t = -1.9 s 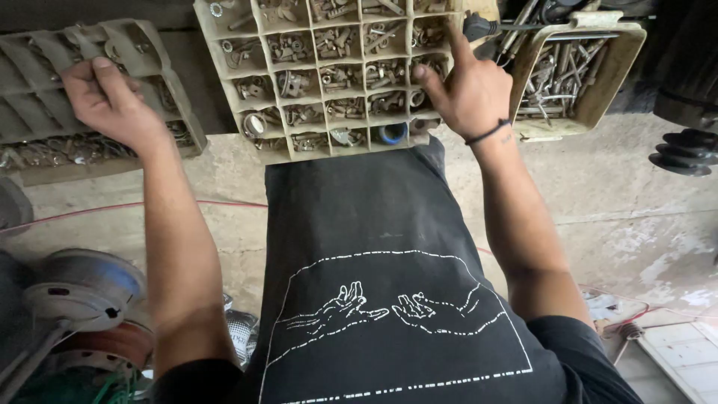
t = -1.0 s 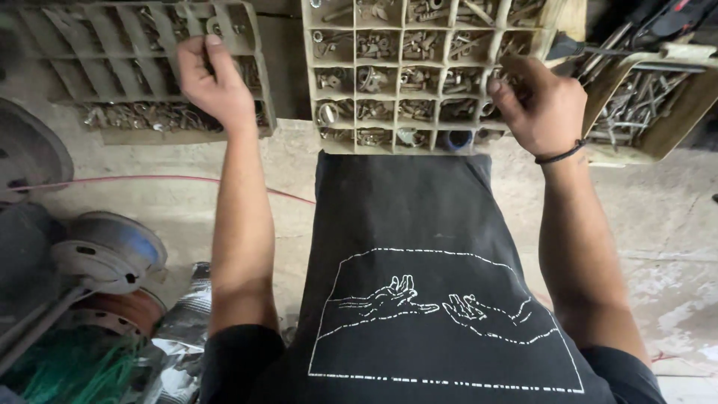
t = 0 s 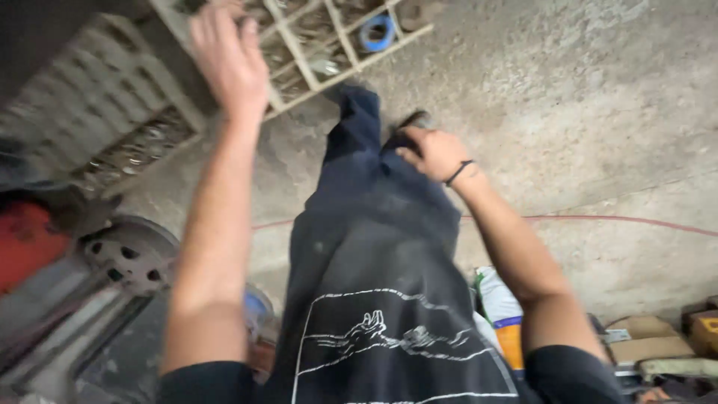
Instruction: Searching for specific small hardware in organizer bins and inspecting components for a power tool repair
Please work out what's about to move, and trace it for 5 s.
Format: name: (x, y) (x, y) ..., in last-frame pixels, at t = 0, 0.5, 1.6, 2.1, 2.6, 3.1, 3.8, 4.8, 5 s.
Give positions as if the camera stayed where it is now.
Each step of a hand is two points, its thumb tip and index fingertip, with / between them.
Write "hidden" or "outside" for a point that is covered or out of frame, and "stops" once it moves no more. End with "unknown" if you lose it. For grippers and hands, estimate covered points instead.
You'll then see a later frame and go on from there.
beige compartment tray with mixed hardware and a green piece: hidden hidden (431, 35) (454, 96) (440, 147) (311, 14) outside outside outside
left hand: (248, 25)/(244, 20) (248, 26)/(239, 24) (244, 20)/(230, 24) (241, 25)/(234, 25) (223, 27)/(223, 20) (152, 40)/(164, 42) (125, 78)/(124, 65) (103, 55)/(94, 46) (95, 13)/(103, 7)
right hand: (399, 153)/(398, 135) (426, 112)/(422, 109) (444, 37)/(452, 35) (469, 172)/(476, 152) (506, 216)/(506, 197) (435, 6)/outside outside outside outside

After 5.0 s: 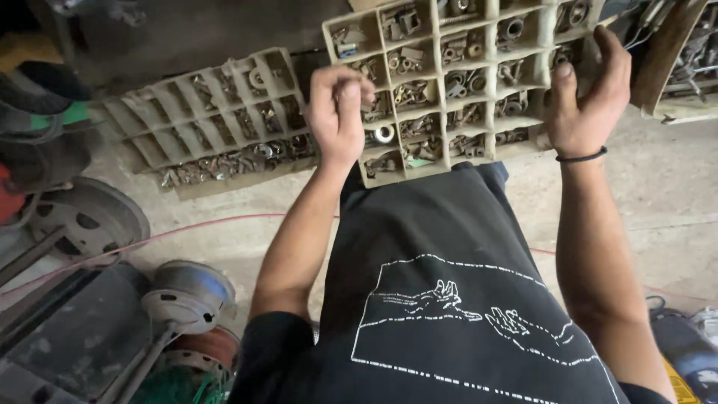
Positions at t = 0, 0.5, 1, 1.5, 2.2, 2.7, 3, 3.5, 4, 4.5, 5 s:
small dark metal nut: hidden (351, 105) (361, 100) hidden hidden (379, 86) (381, 85) (378, 85) (379, 90) stops
left hand: (351, 84)/(358, 80) (347, 115)/(360, 101) (352, 101)/(366, 101) (378, 93)/(384, 90) (384, 88)/(384, 86) (384, 86)/(379, 81) (384, 86)/(381, 80) (380, 86)/(380, 80) (385, 89)/(383, 83) (393, 88)/(389, 82) (397, 85)/(395, 83)
right hand: (567, 67)/(599, 30) (575, 68)/(615, 27) (586, 69)/(593, 48) (598, 83)/(586, 89) (594, 76)/(582, 85) (587, 72)/(579, 76) (590, 71)/(580, 75) (588, 71)/(580, 67) (605, 82)/(588, 95) (663, 82)/(651, 86) (559, 111)/(583, 92)

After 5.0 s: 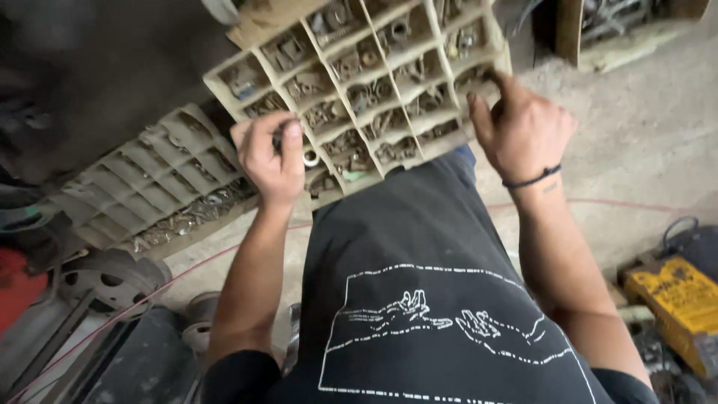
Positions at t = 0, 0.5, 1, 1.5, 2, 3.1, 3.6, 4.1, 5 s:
left hand: (291, 124)/(292, 119) (293, 119)/(290, 115) (292, 120)/(290, 117) (295, 118)/(292, 115) (292, 118)/(292, 115) (296, 101)/(291, 98) stops
right hand: (472, 99)/(492, 73) (459, 87)/(506, 99) (480, 97)/(496, 99) (437, 147)/(443, 137) (380, 47)/(385, 13) (428, 124)/(423, 95) (455, 73)/(473, 34) (477, 70)/(500, 48) (442, 54)/outside

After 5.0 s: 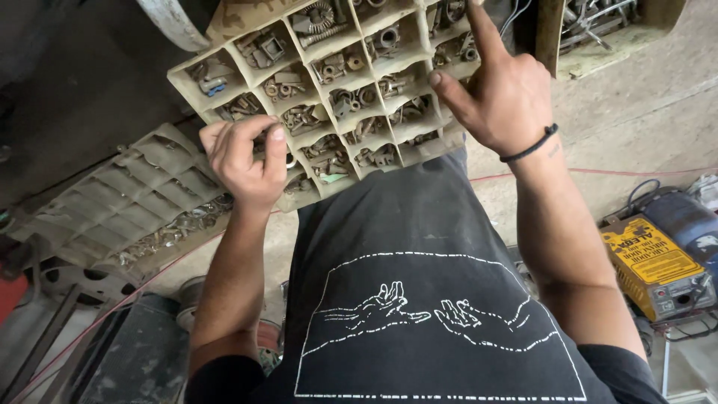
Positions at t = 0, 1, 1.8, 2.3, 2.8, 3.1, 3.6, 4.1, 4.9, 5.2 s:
thin threaded metal bolt: hidden hidden hidden (473, 60) (426, 135) (433, 166) (402, 198) (399, 195) (401, 232) (402, 257)
left hand: (277, 127)/(274, 122) (275, 127)/(273, 123) (276, 128)/(273, 122) (278, 127)/(276, 120) (281, 123)/(278, 119) (282, 124)/(278, 121) (276, 125)/(274, 120) (260, 135)/(265, 126) (392, 253)/(390, 227) (390, 266)/(393, 260)
right hand: (429, 74)/outside (449, 52)/outside (447, 19)/(467, 20) (488, 63)/(493, 59) (439, 137)/(444, 132) (445, 172)/(447, 159) (402, 212)/(394, 195) (408, 206)/(396, 193) (415, 243)/(414, 233) (411, 256)/(411, 246)

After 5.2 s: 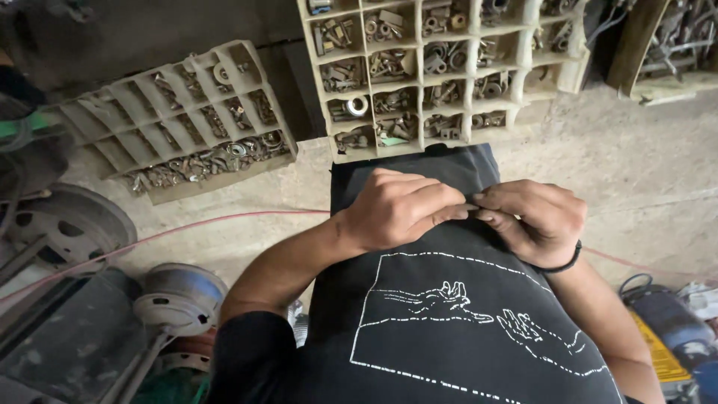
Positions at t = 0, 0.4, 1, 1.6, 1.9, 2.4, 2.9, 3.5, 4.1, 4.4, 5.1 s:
thin threaded metal bolt: (471, 206) (459, 223) (442, 232) (445, 231) (445, 225) (456, 229) hidden hidden (479, 252) (462, 248) (454, 242)
left hand: (462, 208)/(465, 205) (446, 225)/(443, 222) (421, 228)/(413, 239) (433, 220)/(414, 235) (441, 217)/(427, 227) (458, 245)/(454, 233) (464, 244)/(443, 256) (458, 238)/(436, 247) (424, 231)/(410, 237) (451, 258)/(451, 242) (449, 259)/(458, 234)
right hand: (478, 211)/(478, 204) (470, 226)/(467, 220) (463, 228)/(460, 224) (439, 241)/(439, 214) (447, 234)/(447, 223) (461, 237)/(460, 225) (461, 252)/(460, 240) (454, 244)/(455, 235) (476, 258)/(490, 244) (465, 253)/(468, 241) (459, 252)/(460, 238)

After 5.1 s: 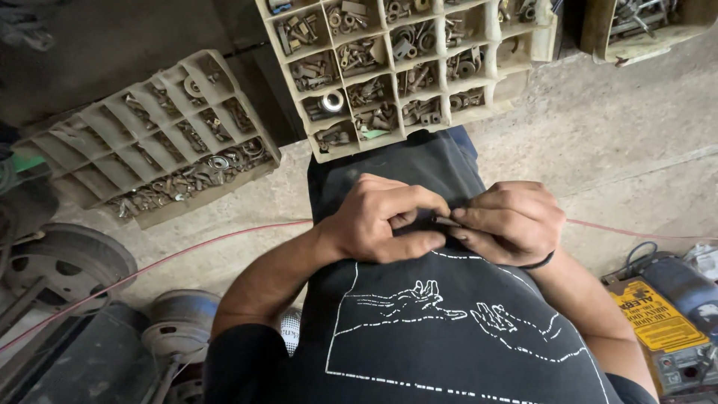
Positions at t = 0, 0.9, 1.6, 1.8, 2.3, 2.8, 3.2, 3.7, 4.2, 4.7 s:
thin threaded metal bolt: (448, 222) (456, 245) (456, 236) (457, 235) (485, 220) (491, 86) (460, 86) (517, 54) (480, 73) hidden
left hand: (444, 239)/(450, 212) (444, 244)/(441, 247) (454, 237)/(447, 240) (449, 234)/(446, 238) (441, 231)/(448, 211) (254, 113)/(272, 114) (302, 115)/(302, 127) (295, 106)/(290, 118) (292, 96)/(290, 108) (214, 112)/(263, 64)
right hand: (454, 231)/(454, 217) (463, 254)/(466, 242) (457, 245)/(460, 233) (461, 242)/(466, 231) (497, 229)/(495, 210) (500, 86)/(509, 92) (468, 84)/(468, 78) (525, 57)/(522, 45) (488, 74)/(486, 78) (503, 67)/(503, 78)

